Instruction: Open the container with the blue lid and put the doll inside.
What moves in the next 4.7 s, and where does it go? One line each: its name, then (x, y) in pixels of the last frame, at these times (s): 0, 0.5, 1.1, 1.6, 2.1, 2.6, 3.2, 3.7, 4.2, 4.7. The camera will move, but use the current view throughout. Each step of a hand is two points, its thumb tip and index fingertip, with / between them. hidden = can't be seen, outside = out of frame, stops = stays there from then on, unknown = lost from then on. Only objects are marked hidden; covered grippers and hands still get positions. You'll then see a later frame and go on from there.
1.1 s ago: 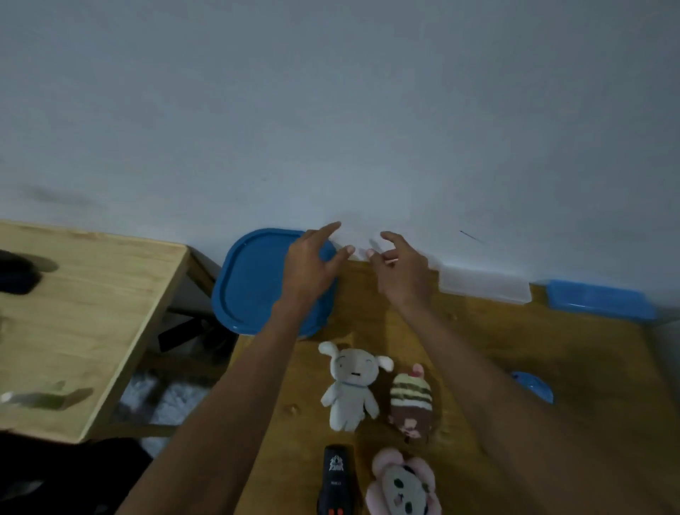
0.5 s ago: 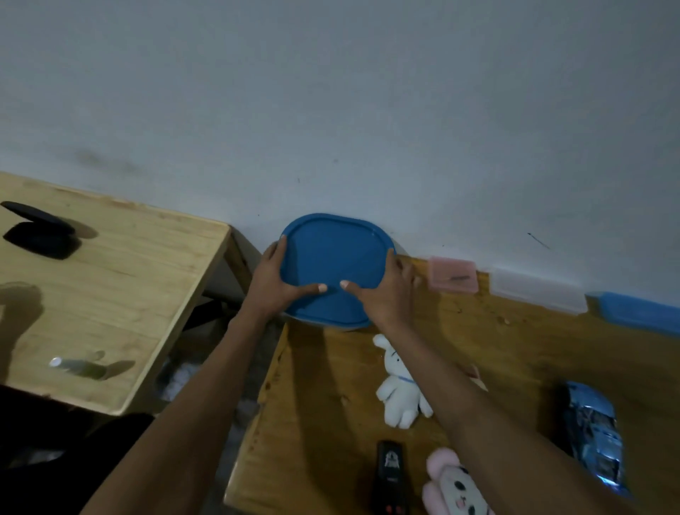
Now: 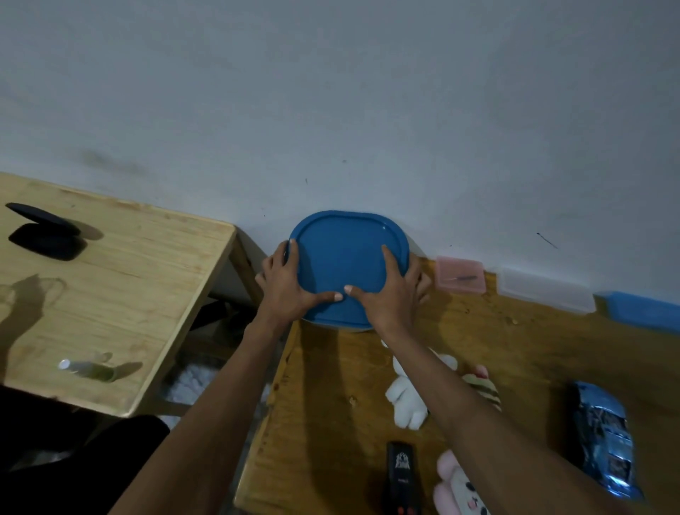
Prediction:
blue plastic lid: (347, 268) (347, 262) (305, 413) (301, 445) stops
white dog plush doll: (411, 391) (411, 391) (411, 391) (411, 391) (411, 391) (439, 371) (340, 246) (335, 262) (339, 259) (333, 257)
striped cake plush toy: (481, 391) (481, 391) (481, 391) (481, 391) (483, 387) (486, 383) (394, 247) (369, 258) stops
left hand: (343, 291)/(292, 239) (344, 296)/(286, 229) (313, 466)/(224, 383) (304, 494)/(229, 414) (429, 415)/(400, 352) (448, 402)/(439, 345) (348, 268)/(331, 223) (336, 272)/(327, 237) (356, 277)/(352, 254) (436, 459)/(414, 413)
right hand: (345, 284)/(388, 246) (359, 275)/(417, 234) (323, 425)/(376, 353) (314, 456)/(364, 390) (452, 379)/(469, 355) (473, 396)/(500, 358) (383, 258)/(408, 221) (361, 265)/(379, 242) (401, 257)/(416, 233) (461, 452)/(475, 415)

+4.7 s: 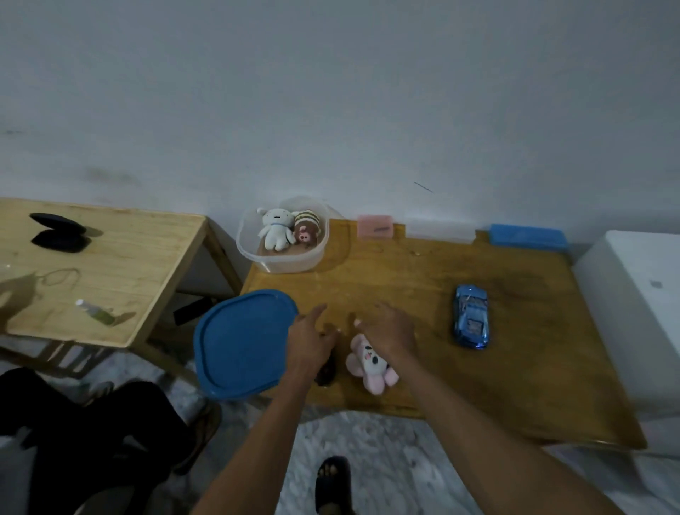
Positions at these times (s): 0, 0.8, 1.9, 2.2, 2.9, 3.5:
blue plastic lid: (246, 344) (246, 344) (246, 344) (246, 344) (247, 343) (252, 270)
black remote control: (326, 368) (289, 267) (278, 237) (269, 240) (264, 243) hidden
pink flower plush doll: (372, 363) (347, 264) (293, 233) (292, 226) (292, 238) hidden
left hand: (338, 326)/(324, 303) (310, 279)/(285, 250) (283, 244)/(280, 226) (276, 232)/(266, 217) (230, 354)/(200, 340) (243, 289)/(184, 258)
right hand: (351, 316)/(370, 303) (333, 270)/(355, 247) (280, 239)/(305, 223) (275, 226)/(291, 217) (270, 334)/(291, 309) (264, 283)/(305, 236)

